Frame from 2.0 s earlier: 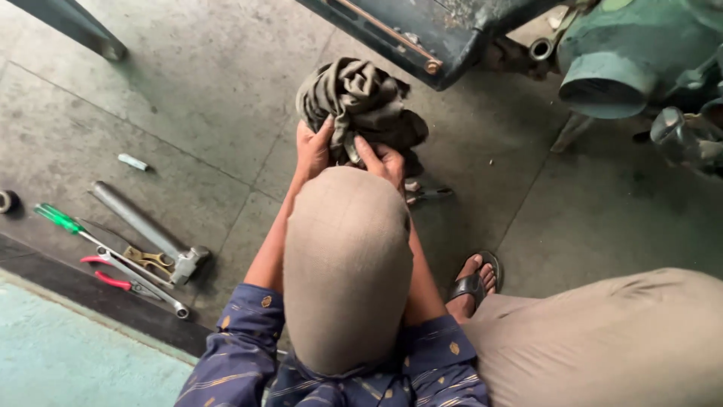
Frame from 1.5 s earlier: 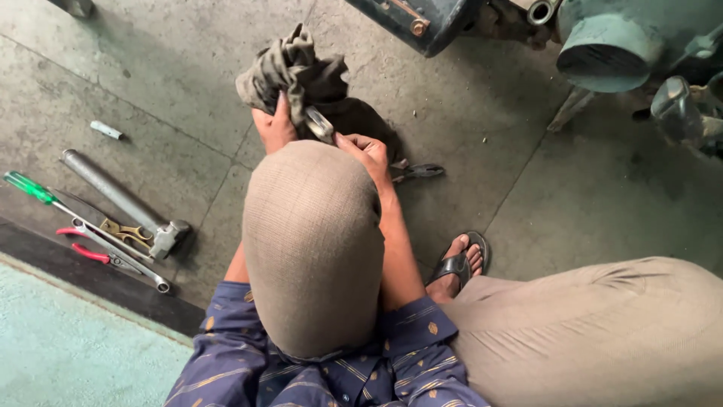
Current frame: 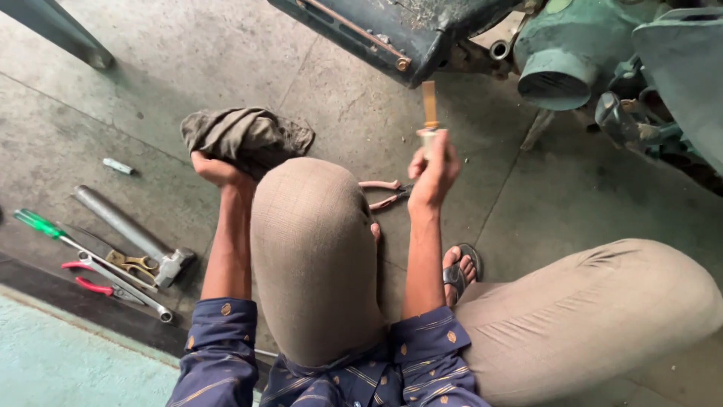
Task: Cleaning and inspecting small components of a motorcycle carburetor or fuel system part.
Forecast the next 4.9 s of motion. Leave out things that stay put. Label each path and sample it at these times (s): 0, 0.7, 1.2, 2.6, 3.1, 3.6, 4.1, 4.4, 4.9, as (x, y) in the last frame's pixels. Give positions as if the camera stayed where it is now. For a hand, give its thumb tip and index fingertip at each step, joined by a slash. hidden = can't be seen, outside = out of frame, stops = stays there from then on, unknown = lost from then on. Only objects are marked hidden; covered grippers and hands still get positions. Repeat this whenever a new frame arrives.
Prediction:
dirty grey-brown rag: (246, 138) (244, 100) (244, 174) stops
oil dipstick with cream cap and amber stem: (430, 127) (500, 50) (490, 26) (550, 234) (542, 241) (540, 246) (525, 239) (523, 243) (503, 218)
left hand: (196, 141)/(212, 117) (292, 147)/(262, 107) (275, 139)/(239, 101) (483, 194)/(464, 167) (490, 201)/(476, 173) (475, 178)/(463, 167) (472, 169)/(461, 155) (476, 171)/(463, 160) (470, 173)/(462, 160)
right hand: (439, 133)/(415, 137) (492, 46)/(507, 45) (484, 15)/(500, 27) (601, 259)/(567, 245) (584, 268)/(545, 255) (535, 266)/(567, 251) (507, 253)/(549, 250) (506, 253)/(548, 250) (496, 215)/(530, 225)

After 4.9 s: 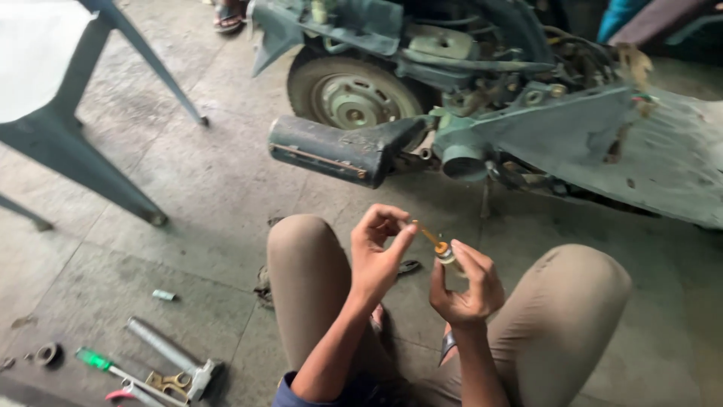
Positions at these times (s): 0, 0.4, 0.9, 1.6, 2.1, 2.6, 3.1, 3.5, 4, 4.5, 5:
oil dipstick with cream cap and amber stem: (443, 250) (457, 248) (455, 261) (438, 274) (436, 270) (443, 276) (457, 263) (452, 251) (441, 253) (439, 256) (449, 240)
left hand: (415, 228)/(407, 220) (412, 225)/(402, 217) (420, 231)/(413, 219) (420, 259)/(441, 248) (415, 257)/(438, 242) (402, 233)/(410, 224) (408, 238)/(415, 232) (403, 232)/(407, 229) (406, 230)/(407, 228) (405, 228)/(407, 226) (394, 231)/(396, 225)
right hand: (441, 252)/(458, 248) (465, 249)/(464, 257) (461, 255)/(462, 273) (436, 274)/(447, 292) (435, 273)/(443, 290) (432, 265)/(444, 288) (455, 258)/(461, 273) (445, 264)/(464, 251) (444, 270)/(452, 245) (442, 273)/(447, 248) (444, 253)/(452, 234)

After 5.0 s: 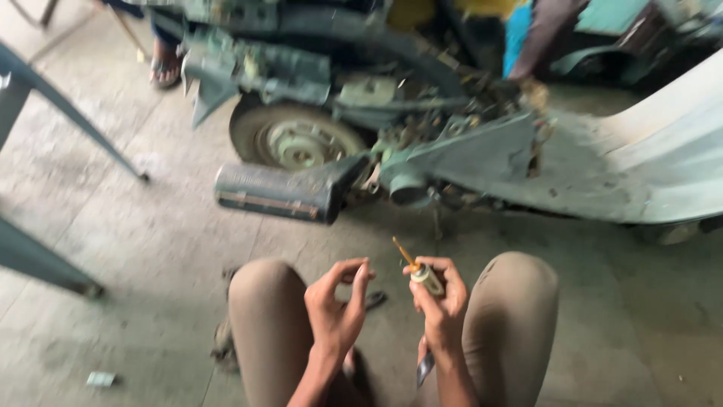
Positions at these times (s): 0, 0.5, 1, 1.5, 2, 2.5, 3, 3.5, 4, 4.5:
oil dipstick with cream cap and amber stem: (417, 269) (459, 186) (393, 224) (430, 197) (416, 174) (388, 193) (350, 214) (372, 224) stops
left hand: (364, 266)/(365, 260) (344, 268)/(358, 265) (350, 210)/(338, 191) (352, 228)/(358, 213) (341, 222)/(335, 203) (359, 219)/(339, 199) (355, 221)/(351, 210) (375, 234)/(374, 204) (370, 231)/(378, 205) (362, 227)/(378, 203)
right hand: (414, 282)/(418, 264) (466, 209)/(446, 190) (406, 226)/(406, 210) (426, 209)/(434, 189) (422, 183)/(411, 183) (393, 219)/(389, 205) (378, 239)/(377, 222) (383, 249)/(382, 237) (382, 253)/(383, 242) (384, 266)/(391, 248)

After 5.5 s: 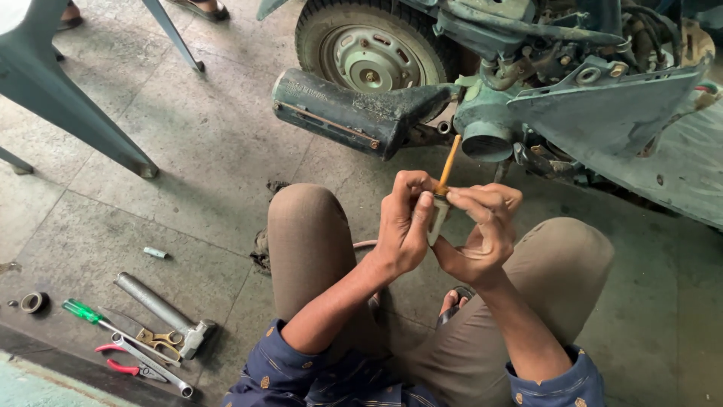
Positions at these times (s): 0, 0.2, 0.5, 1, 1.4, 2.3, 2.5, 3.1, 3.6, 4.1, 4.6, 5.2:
oil dipstick with cream cap and amber stem: (441, 193) (435, 192) (434, 196) (431, 200) (445, 195) (458, 221) (452, 221) (478, 260) (480, 259) (470, 256) stops
left hand: (429, 192)/(428, 185) (423, 190)/(427, 185) (423, 193)/(429, 188) (412, 201)/(413, 200) (467, 257)/(430, 189) (463, 270)/(438, 217) (463, 281)/(430, 217) (457, 306)/(461, 248) (456, 304)/(460, 250) (455, 310)/(452, 249) (457, 314)/(458, 249) (443, 283)/(466, 246)
right hand: (431, 221)/(454, 195) (430, 219)/(448, 197) (429, 221)/(444, 199) (428, 222)/(444, 204) (426, 241)/(460, 195) (444, 251)/(467, 238) (452, 280)/(471, 250) (480, 282)/(501, 260) (476, 277)/(502, 251) (473, 264)/(491, 248) (485, 258)/(499, 253) (475, 272)/(492, 259)

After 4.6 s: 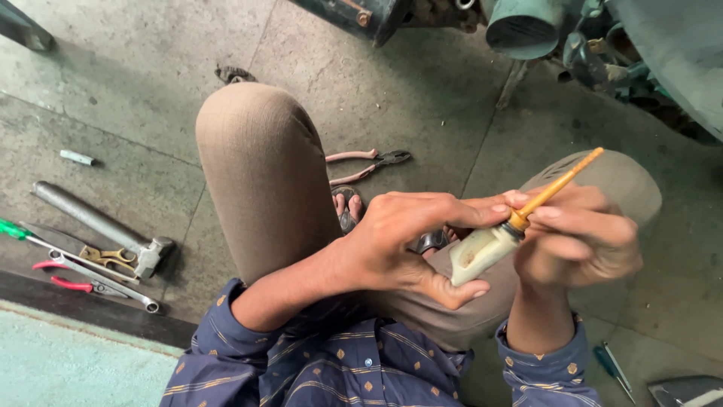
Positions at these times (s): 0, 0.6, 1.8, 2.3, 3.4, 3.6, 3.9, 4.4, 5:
oil dipstick with cream cap and amber stem: (514, 225) (516, 229) (495, 209) (491, 203) (493, 227) (497, 224) (508, 229) (518, 232) (500, 208)
left hand: (480, 287)/(497, 210) (473, 258)/(508, 205) (468, 227)/(500, 201) (461, 215)/(494, 198) (467, 228)/(476, 193) (475, 232)/(469, 193) (446, 244)/(465, 224) (454, 258)/(486, 254) (459, 259)/(468, 253)
right hand: (533, 225)/(546, 213) (519, 245)/(541, 226) (504, 252)/(543, 220) (485, 238)/(518, 205) (477, 261)/(512, 214) (489, 253)/(515, 206) (508, 256)/(525, 210) (516, 255)/(542, 214) (512, 224)/(599, 164)

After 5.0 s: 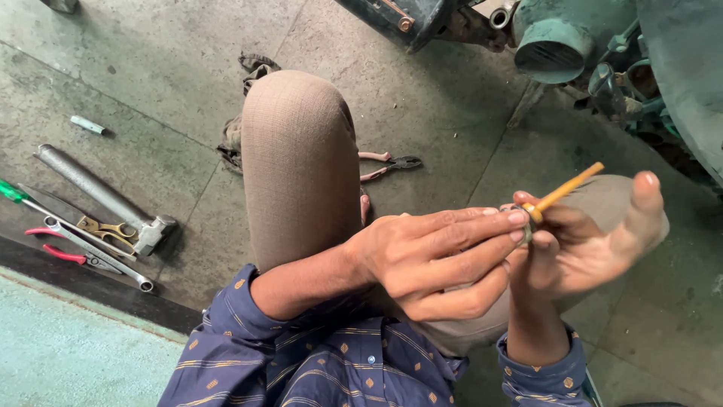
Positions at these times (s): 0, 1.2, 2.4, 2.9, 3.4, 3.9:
oil dipstick with cream cap and amber stem: (531, 215) (493, 234) (497, 220) (501, 231) (502, 235) (494, 229)
left hand: (490, 261)/(500, 255) (489, 262)/(477, 217) (481, 240)/(484, 211) (479, 242)/(485, 209) (473, 227)/(494, 213) (481, 261)/(491, 221)
right hand: (539, 232)/(624, 183) (512, 251)/(525, 234) (500, 232)/(510, 219) (505, 249)/(531, 229) (505, 260)/(528, 237) (494, 240)/(521, 237)

